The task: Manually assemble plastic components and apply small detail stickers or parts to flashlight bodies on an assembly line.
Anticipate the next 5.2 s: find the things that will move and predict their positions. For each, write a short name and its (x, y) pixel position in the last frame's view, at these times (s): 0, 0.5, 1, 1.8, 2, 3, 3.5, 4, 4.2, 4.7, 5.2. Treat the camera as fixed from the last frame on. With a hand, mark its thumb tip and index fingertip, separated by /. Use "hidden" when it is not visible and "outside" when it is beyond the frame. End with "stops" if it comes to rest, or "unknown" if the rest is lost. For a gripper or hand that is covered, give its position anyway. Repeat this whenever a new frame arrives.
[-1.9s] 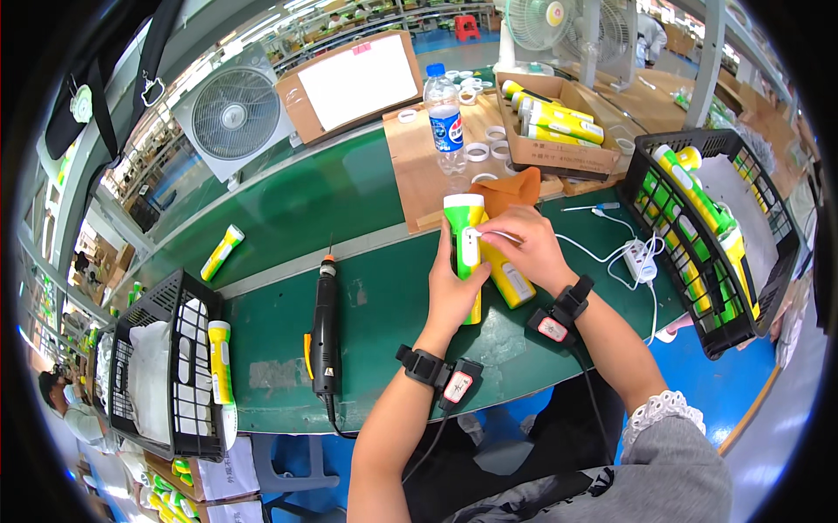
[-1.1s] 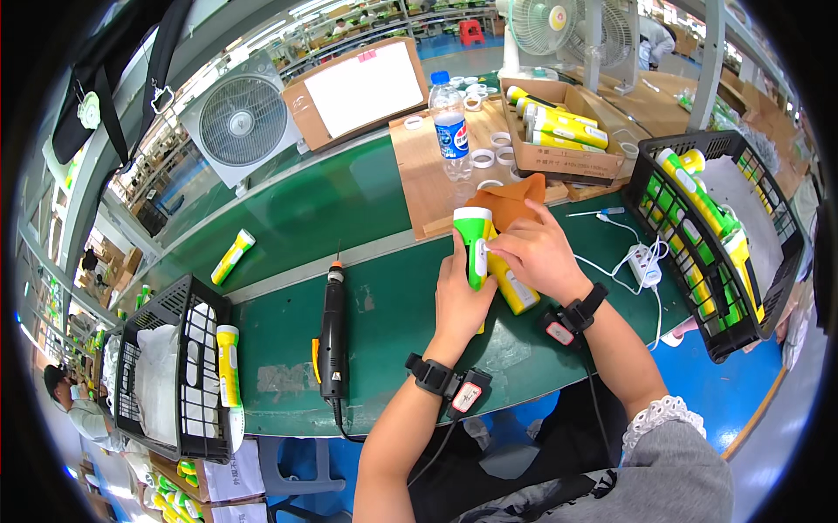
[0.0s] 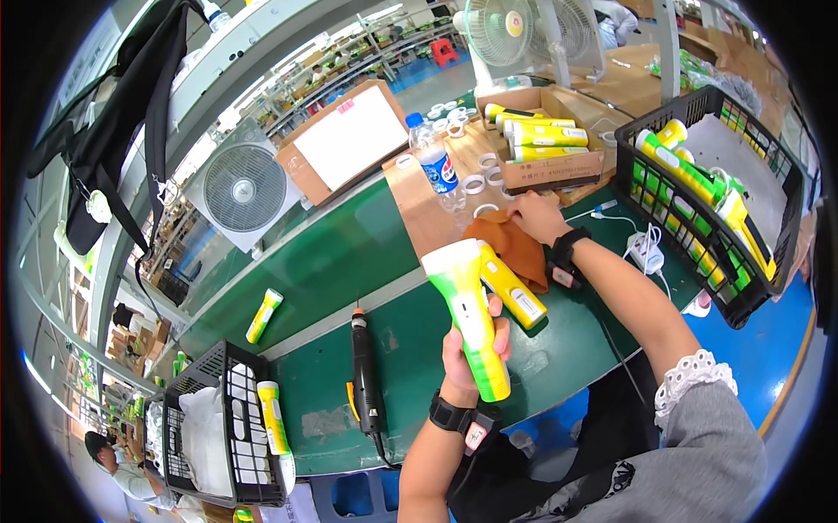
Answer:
green and yellow flashlight: (470, 318) (470, 331) (489, 329) (496, 330) (501, 328) hidden hidden (750, 202) (754, 211) (753, 216) (749, 227)
green and yellow flashlight: (263, 316) (263, 316) (263, 316) (263, 316) (263, 316) (263, 316) (263, 316) (263, 316) (270, 304) (282, 287) (436, 300)
orange cloth: (512, 243) (531, 272) (523, 298) (525, 298) (524, 275) (524, 254) stops
white charging cable: (585, 214) (602, 251) stops
left hand: (453, 329)/(484, 292) (436, 305)/(488, 292) (455, 304)/(511, 326) (466, 306)/(519, 329) (488, 324)/(523, 311) (279, 367)/(265, 356) (297, 421)/(267, 405) (286, 330)/(268, 312) (301, 320)/(276, 307) (304, 284)/(281, 278) (433, 268)/(445, 271)
right hand: (515, 217)/(510, 212) (534, 254)/(530, 258) (504, 276)/(499, 263) (514, 279)/(511, 269) (530, 250)/(518, 232) unknown

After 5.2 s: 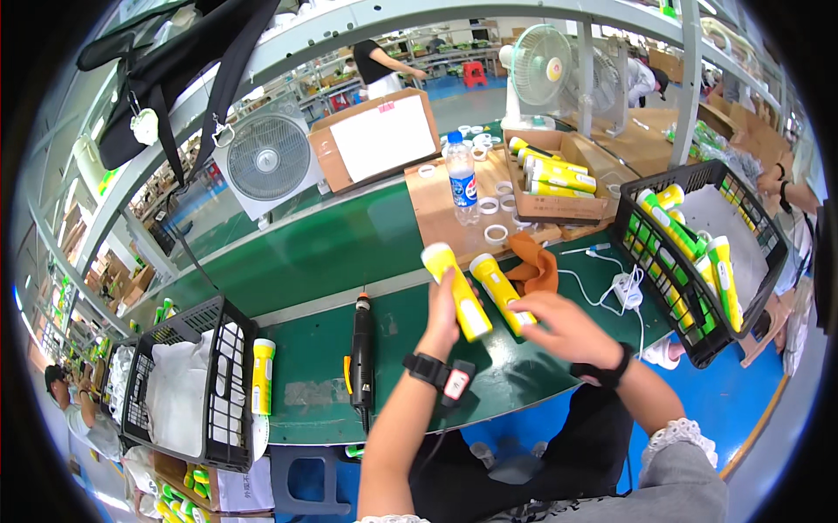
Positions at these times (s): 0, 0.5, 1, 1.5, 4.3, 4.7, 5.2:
green and yellow flashlight: (457, 293) (463, 311) (466, 317) (474, 312) (476, 297) (457, 294) (487, 280)
white charging cable: (580, 284) (580, 284) (580, 284) (580, 284) (599, 294) (574, 281) (574, 281)
left hand: (451, 269)/(458, 274) (456, 290)/(462, 294) (453, 292)/(466, 296) (470, 293)/(474, 292) (482, 296)/(468, 278) (456, 294)/(455, 273) (485, 294)/(480, 272)
right hand: (525, 333)/(514, 309) (474, 336)/(476, 332) (502, 369)/(462, 329) (519, 276)/(522, 259) (532, 265)/(532, 258) (505, 308)/(490, 298) (500, 318)/(509, 281)

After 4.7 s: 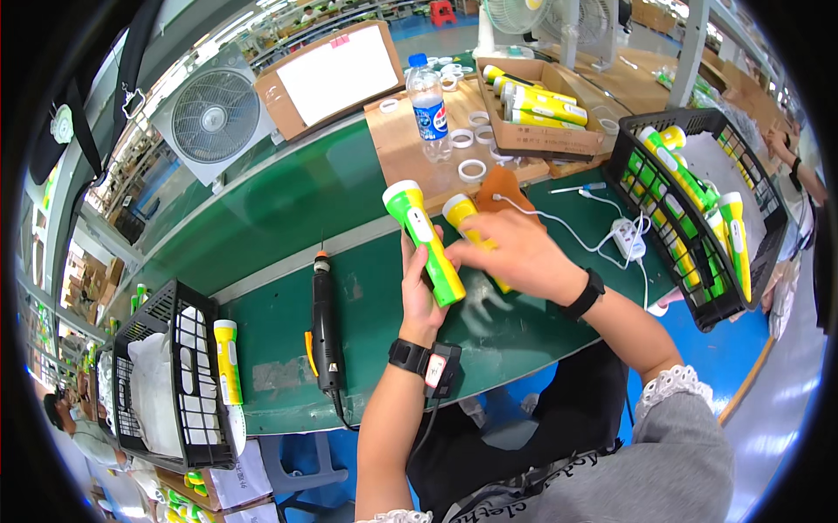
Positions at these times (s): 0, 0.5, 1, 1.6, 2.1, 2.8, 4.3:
green and yellow flashlight: (424, 245) (460, 225) (735, 177) (730, 220) (738, 233) (748, 252) (748, 252)
left hand: (423, 245)/(421, 218) (459, 243)/(451, 216) (412, 234)/(427, 233) (417, 235)/(431, 233) (435, 238)/(440, 241) (431, 238)/(438, 268) (404, 246)/(416, 279)
right hand: (485, 261)/(464, 250) (479, 273)/(487, 227) (733, 217)/(763, 197) (736, 242)/(738, 221) (733, 259)/(746, 232) (552, 279)/(547, 283) (538, 284)/(528, 288)

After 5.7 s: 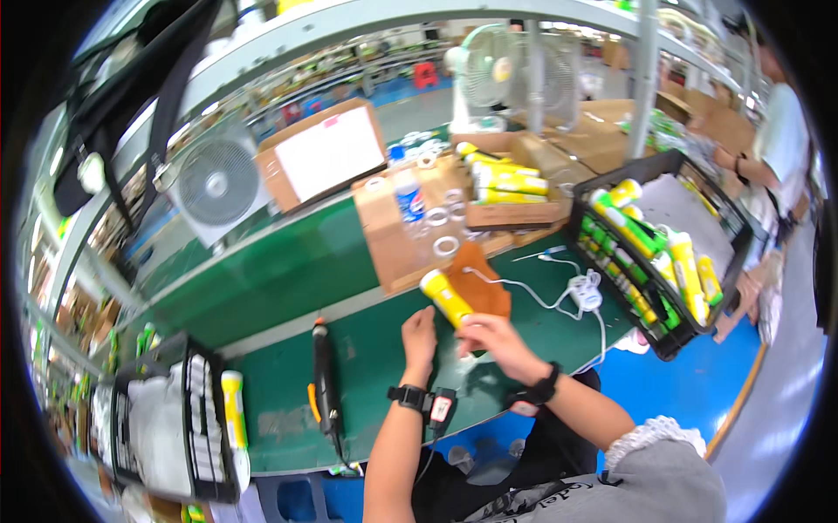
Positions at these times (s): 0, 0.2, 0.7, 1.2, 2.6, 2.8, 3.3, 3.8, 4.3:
left hand: (431, 307)/(434, 324) (414, 308)/(424, 308) (397, 304)/(399, 295) (436, 305)/(402, 282) (416, 304)/(382, 288) (417, 302)/(396, 292) (414, 302)/(402, 297) (423, 299)/(411, 298) (431, 299)/(420, 295)
right hand: (467, 328)/(457, 334) (426, 299)/(416, 305) (406, 317)/(401, 305) (420, 304)/(409, 281) (415, 295)/(402, 312) (416, 295)/(411, 308) (417, 292)/(406, 311) (421, 291)/(413, 308) (429, 288)/(421, 305)

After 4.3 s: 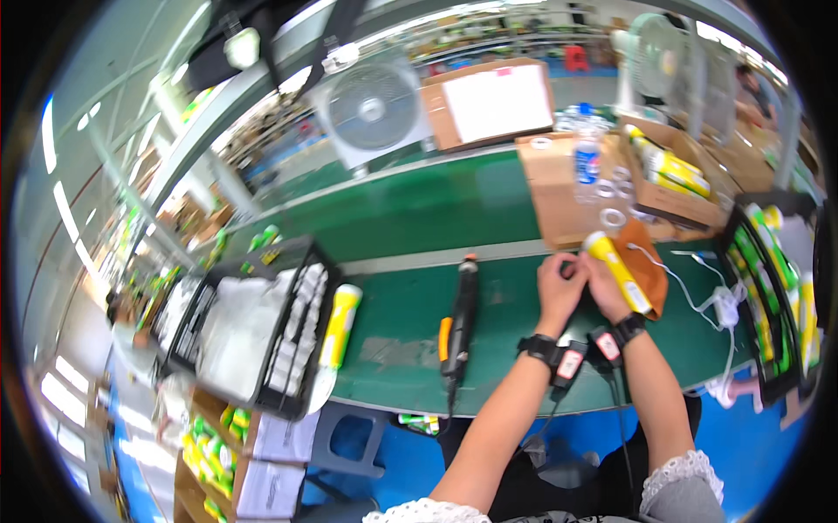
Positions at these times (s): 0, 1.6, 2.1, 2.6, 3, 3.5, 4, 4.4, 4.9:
left hand: (583, 267)/(572, 261) (538, 253)/(540, 247) (503, 252)/(502, 248) unknown
right hand: (584, 255)/(569, 271) (542, 272)/(537, 272) (540, 271)/(537, 272) (545, 269)/(543, 271) (543, 270)/(543, 272) (542, 272)/(543, 274) (531, 278)/(531, 278) (563, 281)/(557, 275) (547, 281)/(543, 278)

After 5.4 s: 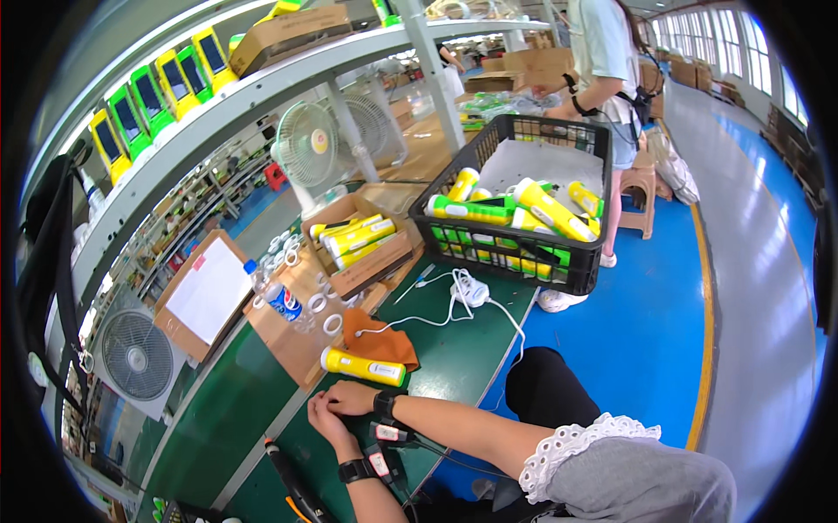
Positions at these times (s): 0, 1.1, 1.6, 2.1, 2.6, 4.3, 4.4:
green and yellow flashlight: hidden hidden hidden (173, 515) (177, 521) (299, 402) (300, 395)
left hand: (319, 398)/(322, 395) outside outside (203, 492)/(198, 494) outside/(181, 512) (296, 397)/(277, 379) (296, 389)/(283, 385)
right hand: (323, 412)/(327, 410) (326, 385)/(335, 394) (330, 396)/(338, 403) (346, 405)/(351, 409) (354, 407)/(354, 408) (327, 429)/(308, 397) (322, 414)/(315, 386)

